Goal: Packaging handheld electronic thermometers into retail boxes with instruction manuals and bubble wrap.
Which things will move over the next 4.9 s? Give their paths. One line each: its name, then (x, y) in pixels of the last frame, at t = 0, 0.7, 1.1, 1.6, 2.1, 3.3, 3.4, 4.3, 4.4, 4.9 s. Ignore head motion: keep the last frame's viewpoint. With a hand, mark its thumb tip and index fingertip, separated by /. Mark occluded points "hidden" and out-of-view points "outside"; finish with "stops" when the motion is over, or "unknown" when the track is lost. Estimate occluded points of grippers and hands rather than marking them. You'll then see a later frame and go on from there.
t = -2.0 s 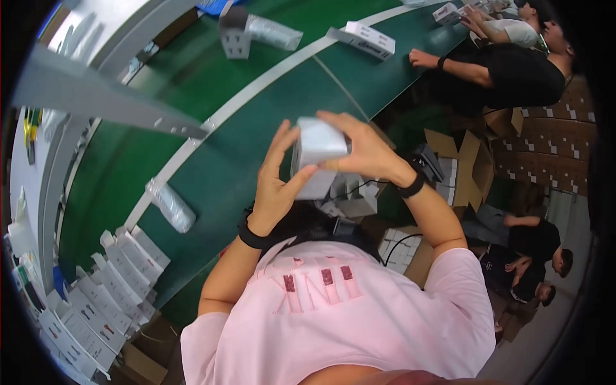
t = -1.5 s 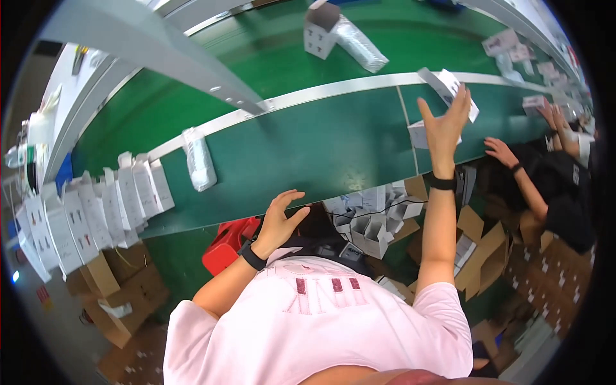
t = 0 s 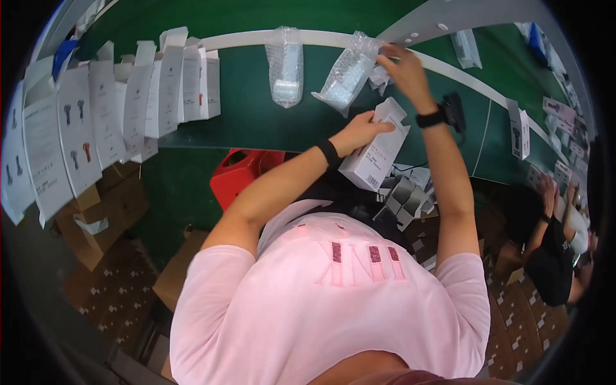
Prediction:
white retail box: (375, 147) (351, 132) (351, 132) (360, 133) (365, 134) (365, 194) (351, 180) (306, 177) (307, 189) (299, 232)
bubble-wrapped thermometer: (346, 75) (337, 68) (332, 113) (314, 138) (441, 177) (391, 139) (374, 147) hidden hidden hidden
small plastic accessory bag: (380, 79) (380, 79) (380, 79) (380, 79) (380, 79) (380, 79) (380, 79) (332, 107) (342, 142) (352, 168)
left hand: (391, 129)/(383, 122) (339, 116)/(322, 64) (309, 179)/(308, 103) (282, 199)/(311, 121) (386, 102)/(361, 94) (377, 138)/(382, 132) (364, 140)/(370, 124) (303, 113)/(328, 98) (316, 121)/(342, 113) (332, 144)/(366, 135)
right hand: (378, 58)/(386, 46) (365, 82)/(365, 70) (408, 147)/(405, 131) (367, 186)/(374, 154) (476, 164)/(466, 154) (401, 111)/(390, 112) (400, 148)/(388, 132) (341, 112)/(346, 98) (357, 160)/(365, 152) (352, 262)/(330, 222)

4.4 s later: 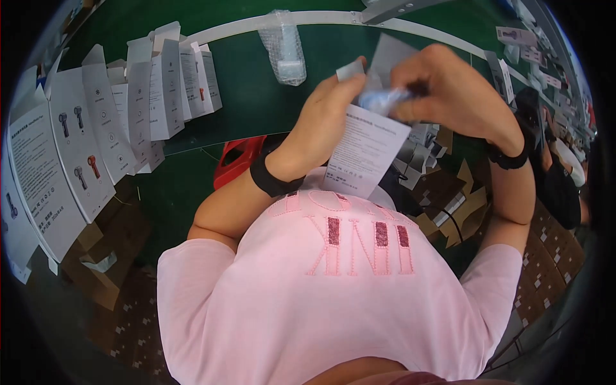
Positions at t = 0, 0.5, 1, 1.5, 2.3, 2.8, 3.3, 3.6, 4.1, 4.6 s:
white retail box: (366, 144) (379, 180) (384, 162) (404, 160) (404, 160) (410, 161) (503, 98) (508, 100) stops
bubble-wrapped thermometer: hidden hidden hidden hidden hidden hidden (496, 20) (496, 20) (459, 14) (508, 112)
small plastic accessory bag: (383, 99) (394, 122) (403, 143) hidden hidden hidden hidden hidden hidden hidden
left hand: (358, 82)/(368, 76) (391, 96)/(395, 93) (378, 178)/(394, 111) (402, 162)/(418, 112) (409, 160)/(398, 99) (401, 156)/(411, 108) (389, 126)/(384, 101) (367, 141)/(358, 125) (384, 134)/(369, 106) (445, 115)/(437, 88)
right hand: (404, 111)/(410, 103) (427, 199)/(390, 173) (399, 133)/(388, 98) (428, 137)/(445, 82) (428, 148)/(421, 114) (421, 163)/(427, 114) (489, 94)/(507, 99) (486, 58)/(515, 66) (440, 15)/outside (487, 120)/(491, 50)

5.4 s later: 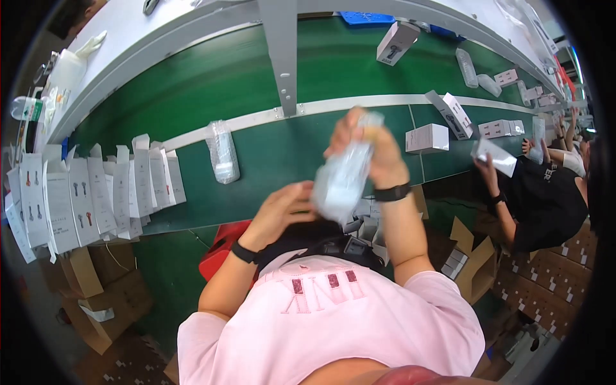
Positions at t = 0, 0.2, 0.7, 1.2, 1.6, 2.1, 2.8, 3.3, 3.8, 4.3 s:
white retail box: (397, 43) (397, 43) (363, 70) (342, 164) (244, 155) (337, 188) (276, 234) (242, 204) (210, 207) (203, 234)
bubble-wrapped thermometer: (345, 173) (415, 84) (416, 120) (377, 175) (359, 180) (379, 151) (218, 209) (245, 204) (208, 197) hidden
small plastic accessory bag: hidden hidden hidden hidden (309, 166) (309, 166) (309, 166) (309, 166) (277, 142) (233, 208)
left hand: (297, 185)/(312, 183) (273, 186)/(281, 182) (298, 180)/(285, 154) (310, 204)/(314, 140) (288, 153)/(295, 140) (325, 214)/(300, 176) (304, 235)/(319, 203) (262, 229)/(248, 199) (248, 225)/(233, 184) (246, 239)/(248, 192)
right hand: (361, 132)/(348, 125) (404, 42)/(420, 38) (396, 100)/(398, 90) (374, 194)/(362, 169) (374, 150)/(370, 148) (425, 107)/(414, 100) (313, 168)/(308, 162) (327, 144)/(330, 133) (289, 140)/(291, 104) (241, 202)/(228, 195)

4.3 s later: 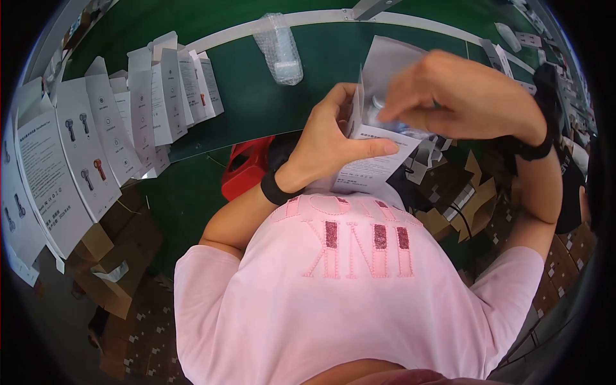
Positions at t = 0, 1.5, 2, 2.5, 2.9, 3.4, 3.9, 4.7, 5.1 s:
white retail box: (377, 149) (396, 129) (448, 127) (479, 87) (488, 80) stops
white retail box: hidden hidden hidden hidden hidden hidden (21, 146) (335, 154) (347, 122)
left hand: (394, 152)/(372, 95) (397, 133)/(391, 80) (426, 130)/(426, 93) (414, 146)/(408, 121) (308, 102)/(279, 80) unknown
right hand: (408, 108)/(389, 97) (425, 119)/(411, 93) (430, 147)/(456, 103) (465, 84)/(484, 93) (436, 78)/(469, 68) (280, 0)/outside (235, 37)/outside (361, 233)/(243, 59) (368, 67)/(341, 68)

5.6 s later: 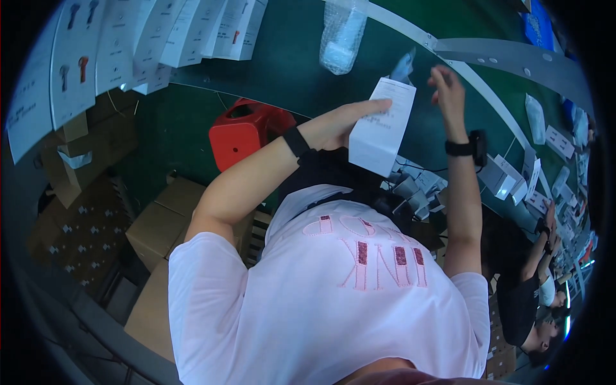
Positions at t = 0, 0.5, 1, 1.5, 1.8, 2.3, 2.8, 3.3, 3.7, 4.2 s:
white retail box: (382, 127) (370, 93) (370, 93) (370, 93) (370, 93) (373, 116) (411, 177) (417, 193) (407, 146) (301, 84)
bubble-wrapped thermometer: (343, 37) (343, 38) (350, 53) (377, 84) (410, 185) (459, 91) (480, 144) (487, 180) (423, 123) (308, 59)
small plastic accessory bag: (402, 65) (402, 65) (402, 65) (402, 65) (402, 65) (402, 65) (402, 65) (402, 65) (402, 65) (399, 49)
left hand: (387, 100)/(393, 115) (356, 80)/(309, 47) (318, 125)/(302, 62) (301, 157)/(316, 82) (372, 211)/(392, 171) (385, 82)/(378, 92) (422, 120)/(433, 136) (437, 154)/(424, 157) (394, 116)/(404, 89) (277, 54)/(289, 44)
right hand: (430, 70)/(432, 67) (356, 12)/outside (416, 69)/(412, 28) (431, 134)/(457, 106) (493, 195)/(462, 96) (500, 99)/(497, 91) (550, 152)/(547, 143) (552, 208)/(540, 171) (444, 138)/(440, 113) (403, 61)/(394, 44)

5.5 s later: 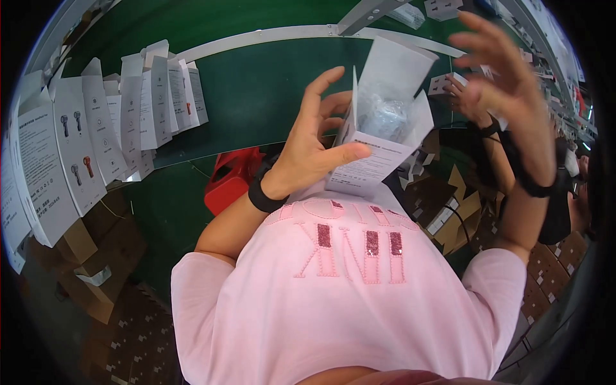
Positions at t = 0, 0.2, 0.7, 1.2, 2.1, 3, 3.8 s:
white retail box: (377, 144) (384, 153) (400, 166) (415, 166) (436, 108) (459, 98) (459, 98)
bubble-wrapped thermometer: hidden hidden hidden hidden (387, 6) (319, 41) (375, 103)
left hand: (367, 154)/(341, 76) (381, 164)/(385, 104) (387, 160)/(396, 125) (405, 153)/(399, 114) (363, 54)/(336, 19) (302, 86)/(290, 56) (349, 152)/(348, 113)
right hand: (462, 88)/(452, 35) (388, 127)/(382, 90) (418, 135)/(407, 101) (435, 144)/(425, 122) (451, 95)/(445, 91) (412, 78)/(438, 29) (413, 128)/(415, 115)

